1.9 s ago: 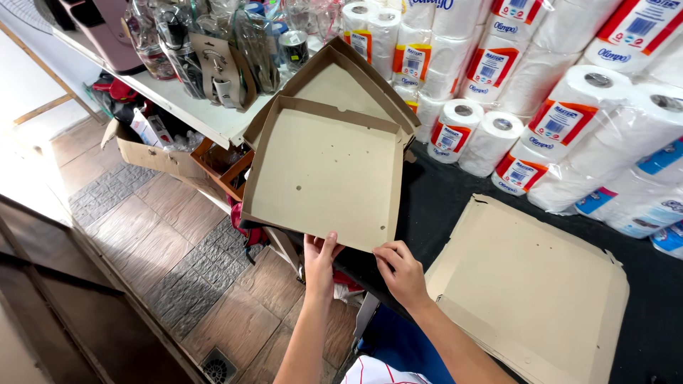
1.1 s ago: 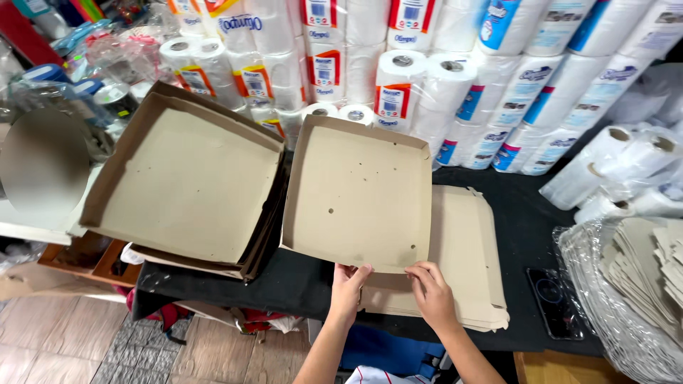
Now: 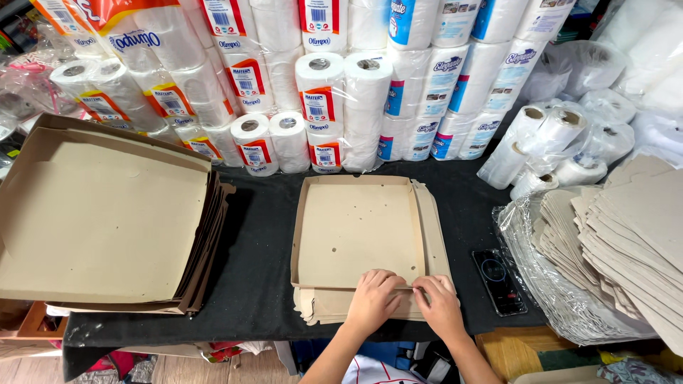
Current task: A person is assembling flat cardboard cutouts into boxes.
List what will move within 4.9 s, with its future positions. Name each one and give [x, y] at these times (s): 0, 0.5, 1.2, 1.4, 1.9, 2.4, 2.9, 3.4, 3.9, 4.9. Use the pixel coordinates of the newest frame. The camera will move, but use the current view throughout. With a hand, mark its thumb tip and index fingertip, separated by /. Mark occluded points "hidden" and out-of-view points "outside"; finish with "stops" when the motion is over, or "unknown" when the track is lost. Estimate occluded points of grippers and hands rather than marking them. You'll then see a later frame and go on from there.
brown cardboard box tray: [357, 231] [358, 231] [360, 231] [361, 232] [362, 243] [374, 246] [366, 240] [360, 231] [360, 230] [376, 235]
left hand: [400, 295]/[403, 284] [393, 292]/[403, 289] [391, 292]/[397, 288] [373, 292]/[383, 288] [384, 296]/[389, 297] [398, 342]/[394, 311] [391, 311]/[392, 312] [396, 295]/[396, 291] [398, 294]/[396, 292] [361, 299]/[358, 297]
right hand: [416, 289]/[413, 287] [416, 293]/[413, 291] [436, 290]/[435, 290] [445, 284]/[443, 283] [414, 299]/[400, 287] [438, 267]/[433, 268] [433, 263]/[419, 254] [410, 299]/[413, 297] [407, 297]/[409, 298] [460, 274]/[458, 273]

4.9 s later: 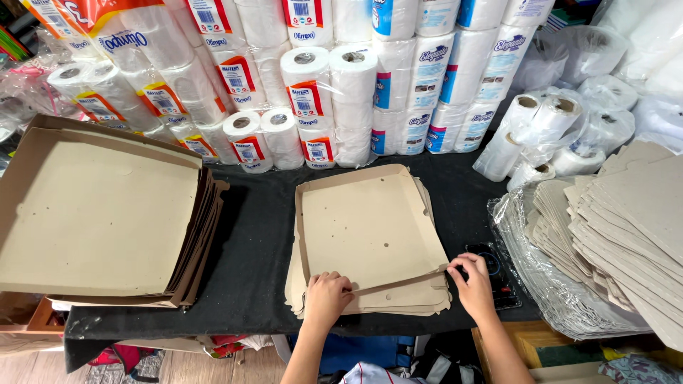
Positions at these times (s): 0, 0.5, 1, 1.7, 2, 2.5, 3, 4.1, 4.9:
brown cardboard box tray: [365, 230] [360, 228] [349, 236] [337, 233] [336, 232] [338, 231] [353, 235] [353, 237] [347, 235]
left hand: [350, 295]/[347, 293] [353, 298]/[348, 304] [396, 314]/[392, 308] [389, 287]/[387, 289] [391, 285]/[385, 286] [393, 286]/[388, 289] [358, 296]/[360, 295] [375, 333]/[383, 317] [382, 297]/[385, 296]
right hand: [450, 268]/[449, 268] [421, 275]/[420, 254] [404, 292]/[396, 289] [405, 290]/[398, 289] [404, 287]/[401, 287] [408, 284]/[406, 287] [443, 269]/[440, 269] [403, 282]/[401, 281] [395, 302]/[397, 303]

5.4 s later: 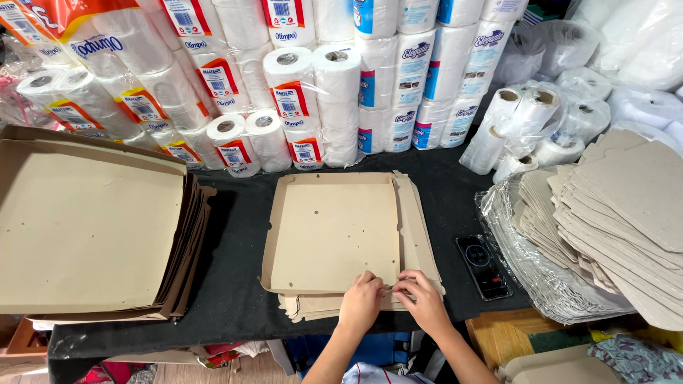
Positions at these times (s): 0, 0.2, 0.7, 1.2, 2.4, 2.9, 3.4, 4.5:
brown cardboard box tray: [334, 233] [334, 233] [339, 230] [349, 232] [355, 242] [372, 263] [394, 261] [363, 240]
left hand: [379, 288]/[381, 293] [381, 288]/[380, 292] [369, 292]/[374, 287] [314, 303]/[322, 299] [273, 288]/[284, 289] [289, 295]/[272, 289] [308, 289]/[305, 271] [313, 276]/[286, 254]
right hand: [395, 292]/[394, 292] [394, 290]/[393, 293] [418, 282]/[416, 284] [435, 273]/[433, 276] [463, 259]/[466, 254] [458, 256]/[462, 249] [478, 249]/[488, 226] [432, 266]/[429, 252]

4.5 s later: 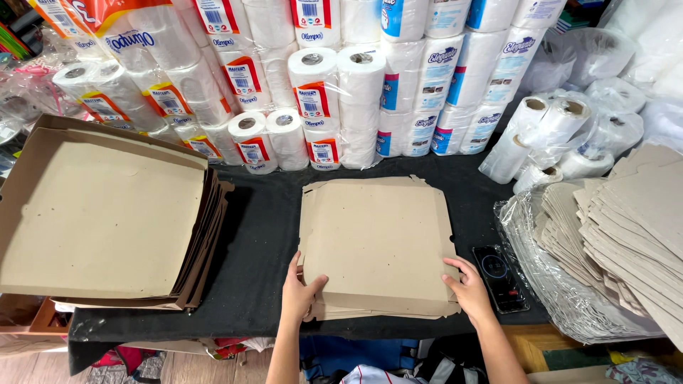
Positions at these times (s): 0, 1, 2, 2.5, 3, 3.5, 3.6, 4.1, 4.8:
left hand: [323, 276]/[298, 252] [324, 284]/[326, 264] [347, 230]/[332, 223] [346, 223]/[330, 211] [345, 223]/[329, 209] [348, 232]/[342, 222] [357, 243]/[351, 229] [370, 282]/[365, 262] [375, 336]/[364, 281]
right hand: [445, 274]/[442, 260] [428, 271]/[427, 249] [407, 233]/[414, 223] [408, 211]/[415, 198] [407, 212]/[412, 198] [378, 252]/[377, 235] [373, 259]/[372, 242] [371, 283]/[368, 263] [370, 283]/[367, 265]

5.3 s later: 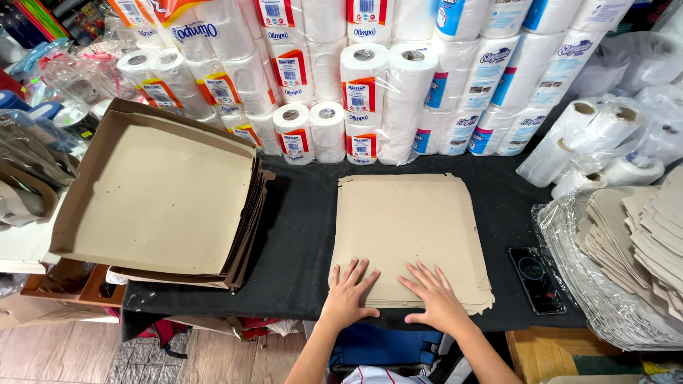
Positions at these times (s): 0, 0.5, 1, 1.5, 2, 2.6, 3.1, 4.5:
brown cardboard box tray: [160, 192] [160, 192] [160, 192] [160, 192] [166, 195] [170, 197] [240, 187] [374, 222]
left hand: [379, 315]/[378, 272] [374, 301]/[371, 271] [314, 287]/[314, 272] [214, 293]/[203, 281] [205, 300]/[191, 286] [202, 279]/[185, 272] [262, 279]/[247, 259] [412, 285]/[411, 286]
right hand: [405, 321]/[397, 278] [395, 303]/[388, 272] [344, 294]/[337, 282] [248, 289]/[240, 279] [226, 265]/[219, 268] [221, 290]/[220, 282] [271, 287]/[276, 280] [415, 288]/[417, 288]

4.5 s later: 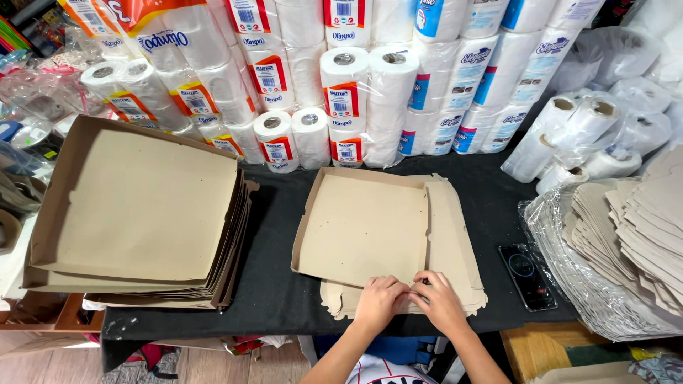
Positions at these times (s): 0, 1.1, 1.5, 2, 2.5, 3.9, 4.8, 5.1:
brown cardboard box tray: [365, 229] [371, 231] [371, 232] [392, 231] [398, 237] [372, 242] [373, 241] [373, 256]
left hand: [407, 291]/[406, 292] [409, 290]/[406, 292] [408, 299]/[401, 289] [371, 293]/[373, 295] [421, 303]/[413, 312] [427, 287]/[425, 289] [404, 294]/[405, 296] [424, 300]/[423, 300]
right hand: [409, 294]/[412, 294] [421, 291]/[418, 291] [436, 291]/[433, 293] [473, 265]/[469, 260] [429, 301]/[418, 300] [440, 289]/[437, 292] [454, 286]/[448, 282] [435, 302]/[425, 292]

